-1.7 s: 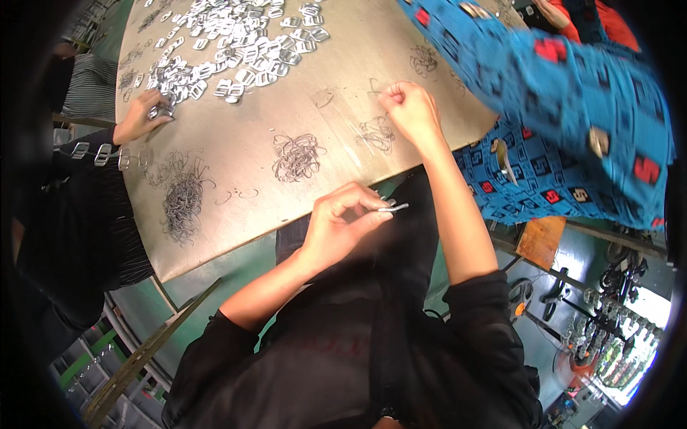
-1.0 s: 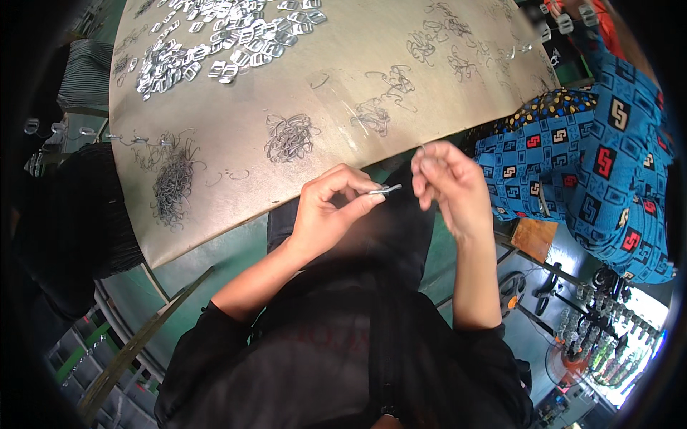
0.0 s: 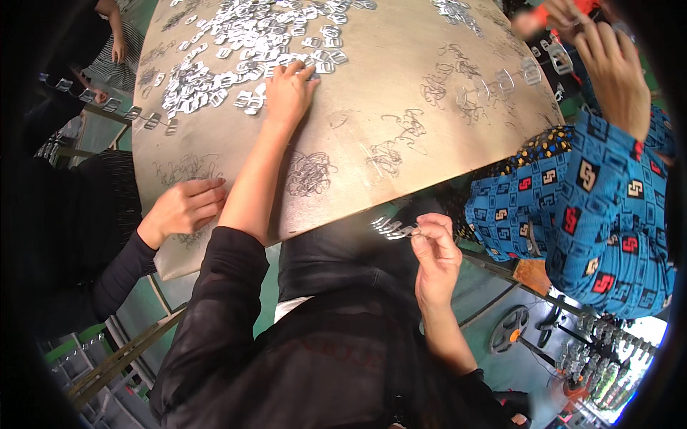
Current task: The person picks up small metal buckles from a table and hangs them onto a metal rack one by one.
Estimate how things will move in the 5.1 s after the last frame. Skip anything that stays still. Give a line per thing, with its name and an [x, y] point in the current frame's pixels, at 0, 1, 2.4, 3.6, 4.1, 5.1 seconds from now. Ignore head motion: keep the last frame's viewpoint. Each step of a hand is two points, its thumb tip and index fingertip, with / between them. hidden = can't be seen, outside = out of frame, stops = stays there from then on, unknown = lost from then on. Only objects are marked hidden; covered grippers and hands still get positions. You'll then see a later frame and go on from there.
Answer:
chain of metal buckles and hooks: [393, 230] [402, 244] hidden [386, 224] [374, 232] [377, 231]
silver metal buckle: hidden [411, 226] [390, 258] [397, 243] [388, 252] [391, 252]
left hand: [314, 81]/[310, 69] [410, 236]/[415, 220] [388, 268]/[392, 256] [394, 253]/[399, 238] [385, 259]/[389, 248] [387, 260]/[393, 247]
right hand: [408, 238]/[413, 233] [410, 244]/[411, 240] [342, 130]/[344, 125] [421, 116]/[418, 113] [397, 133]/[400, 131] [421, 125]/[423, 126]

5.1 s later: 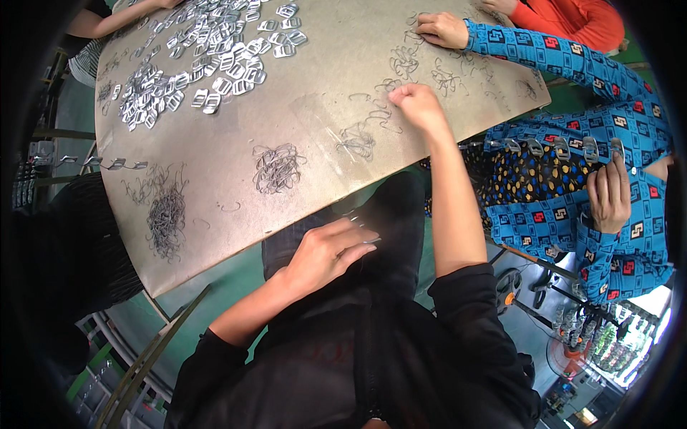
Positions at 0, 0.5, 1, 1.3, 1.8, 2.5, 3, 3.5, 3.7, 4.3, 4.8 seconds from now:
chain of metal buckles and hooks: [354, 220] [358, 218] [362, 217] [362, 218] [365, 217] [364, 220] [364, 216] [368, 220] [370, 222] [378, 229] [380, 221]
silver metal buckle: [371, 240] [379, 238] [377, 237] [374, 234] [377, 233] [378, 237] [374, 230] [383, 224] [393, 227] [392, 233] [386, 224]
silver metal buckle: hidden hidden hidden hidden hidden hidden hidden hidden hidden [238, 91] [300, 98]
thin wire hook: hidden hidden hidden hidden hidden hidden [373, 54] [417, 191] [413, 228] [411, 233] [400, 223]
left hand: [368, 249]/[373, 235] [374, 247]/[378, 232] [373, 245]/[378, 232] [373, 243]/[377, 230] [375, 241]/[379, 229] [377, 245]/[381, 233] [372, 237]/[377, 224] [378, 234]/[387, 218] [386, 234]/[387, 222] [250, 88]/[241, 80] [301, 102]/[296, 86]
right hand: [392, 99]/[394, 100] [395, 132]/[398, 128] [406, 90]/[409, 84] [417, 69]/[416, 61] [386, 67]/[389, 66] [410, 74]/[399, 66] [376, 53]/[381, 52] [424, 187]/[432, 163] [422, 227]/[432, 207] [412, 237]/[431, 234] [401, 227]/[415, 227]

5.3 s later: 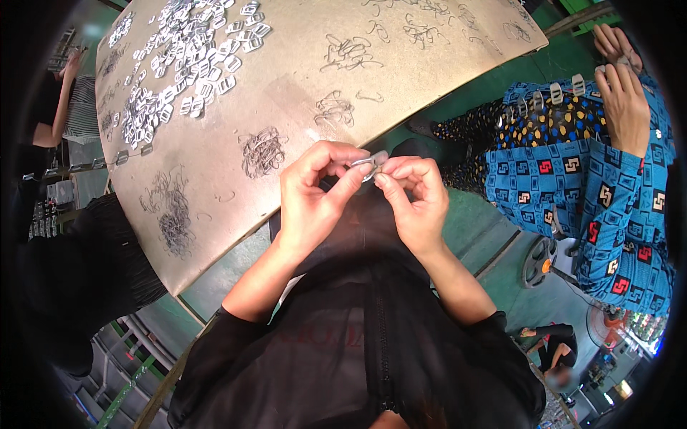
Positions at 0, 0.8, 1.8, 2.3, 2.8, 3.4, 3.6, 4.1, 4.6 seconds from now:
chain of metal buckles and hooks: [369, 175] [369, 160] hidden hidden [355, 177] [346, 179] [356, 177] [371, 181] hidden
silver metal buckle: [369, 161] [375, 171] [361, 167] [347, 172] [371, 178] [359, 180] hidden hidden hidden
silver metal buckle: hidden hidden hidden hidden [134, 153] [188, 116] [283, 126] [368, 172] [351, 175]
thin wire hook: hidden [364, 55] [377, 154] [369, 161] [392, 171] [375, 172] [374, 173] [377, 176] hidden
left hand: [363, 168]/[361, 159] [371, 180]/[368, 169] [356, 178]/[351, 165] [351, 178]/[345, 166] [258, 118]/[252, 108] [196, 118]/[195, 107] [282, 131]/[278, 125] [362, 178]/[357, 169] [355, 189]/[352, 182]
right hand: [382, 176]/[394, 173] [370, 58]/[373, 55] [387, 163]/[404, 146] [378, 167]/[398, 163] [393, 183]/[416, 184] [380, 182]/[400, 185] [379, 180]/[396, 184] [380, 184]/[395, 187] [375, 58]/[379, 53]

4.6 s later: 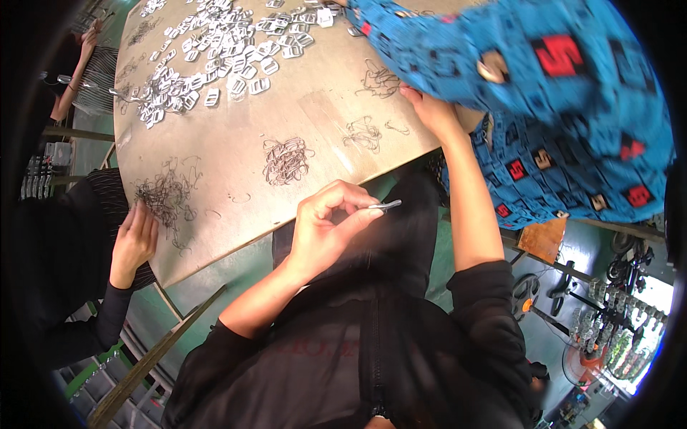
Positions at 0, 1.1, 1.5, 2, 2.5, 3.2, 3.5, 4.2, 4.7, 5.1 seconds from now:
silver metal buckle: [384, 205] [385, 207] [384, 185] [395, 169] [373, 195] [387, 205] hidden hidden hidden hidden
silver metal buckle: hidden hidden hidden hidden [253, 87] [385, 179] [390, 194] [379, 202] [381, 198] [374, 195]
thin wire hook: hidden [412, 108] [416, 146] [408, 170] [412, 190] [395, 192] hidden hidden hidden hidden
thin wire hook: hidden hidden hidden hidden hidden hidden hidden [394, 106] [406, 180] [394, 186]
left hand: [372, 214]/[370, 206] [371, 207]/[369, 202] [376, 198]/[373, 192] [387, 192]/[381, 183] [265, 86]/[258, 76] [380, 183]/[386, 172] [384, 200]/[392, 185] [375, 208]/[381, 196] [375, 204]/[373, 191] [369, 194]/[365, 180]
right hand: [403, 90]/[408, 86] [419, 108]/[419, 103] [419, 148]/[415, 145] [409, 178]/[409, 171] [405, 198]/[410, 194] [392, 200]/[398, 197] [393, 205]/[400, 198] [393, 111]/[399, 113] [412, 185]/[426, 170] [400, 194]/[418, 188]

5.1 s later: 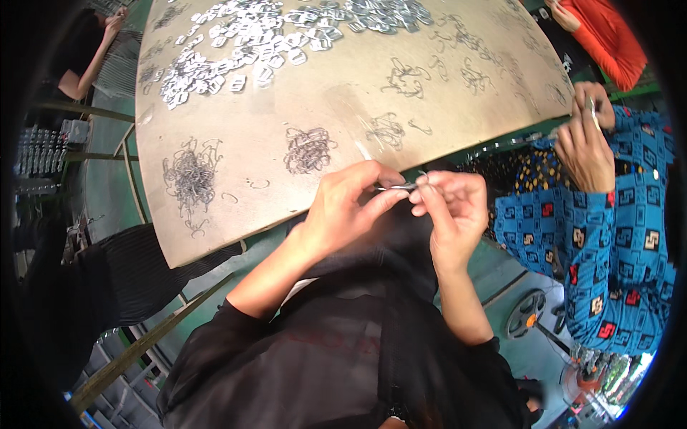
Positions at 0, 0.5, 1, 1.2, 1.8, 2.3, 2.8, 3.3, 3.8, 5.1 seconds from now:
silver metal buckle: hidden [296, 49] [394, 153] [406, 172] [401, 181] [399, 178] [402, 180] [397, 181] [396, 184] hidden
silver metal buckle: hidden hidden hidden hidden hidden hidden hidden [262, 76] [334, 88] [413, 198]
thin wire hook: hidden hidden hidden hidden [423, 83] [432, 99] [420, 175] [415, 177] [412, 178] hidden
left hand: [394, 185]/[391, 171] [307, 55]/[285, 52] [391, 156]/[397, 142] [400, 178]/[408, 164] [401, 189]/[409, 176] [390, 184]/[396, 173] [398, 187]/[393, 176] [264, 75]/[253, 71] [332, 98]/[338, 79] [401, 205]/[417, 192]
right hand: [426, 187]/[444, 183] [416, 194]/[434, 193] [413, 193]/[428, 194] [415, 194]/[429, 193] [424, 82]/[431, 86] [428, 98]/[431, 95] [426, 176]/[445, 170] [416, 187]/[442, 193] [413, 188]/[434, 196] [419, 98]/[422, 92]

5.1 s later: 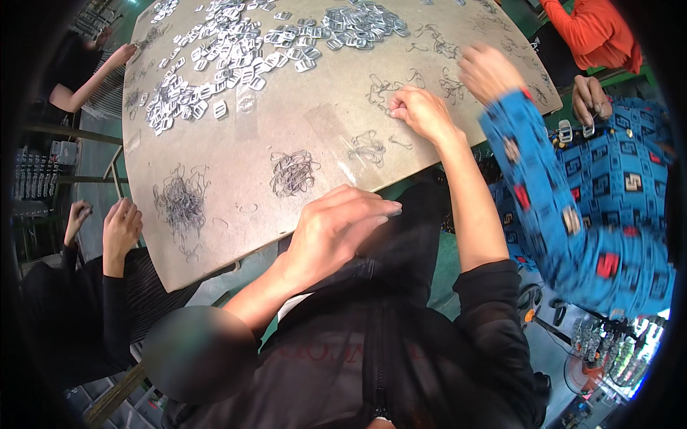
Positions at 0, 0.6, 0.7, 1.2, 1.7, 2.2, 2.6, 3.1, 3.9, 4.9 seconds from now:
chain of metal buckles and hooks: hidden hidden hidden hidden [393, 194] [381, 196] [378, 206] [383, 207] [383, 198] hidden
silver metal buckle: [391, 212] [387, 200] [391, 198] [395, 189] [396, 192] [395, 195] [386, 206] [385, 207] [384, 197] hidden
silver metal buckle: hidden hidden hidden hidden hidden [259, 84] [257, 86] [326, 135] [386, 180] [382, 209]
thin wire hook: [389, 109] [416, 171] [416, 192] [414, 183] [412, 184] [414, 189] [403, 199] [399, 200] [397, 193] hidden
left hand: [380, 220]/[393, 207] [383, 206]/[383, 193] [386, 203]/[387, 192] [386, 196]/[388, 184] [371, 185]/[367, 158] [263, 85]/[253, 78] [265, 86]/[249, 82] [328, 137]/[324, 127] [385, 185]/[392, 173] [381, 217]/[385, 204]
right hand: [395, 112]/[398, 106] [422, 168]/[432, 152] [425, 190]/[441, 174] [419, 192]/[439, 190] [418, 196]/[439, 200] [414, 199]/[438, 207] [405, 208]/[427, 215] [400, 209]/[417, 214] [399, 201]/[415, 207] [410, 83]/[418, 85]

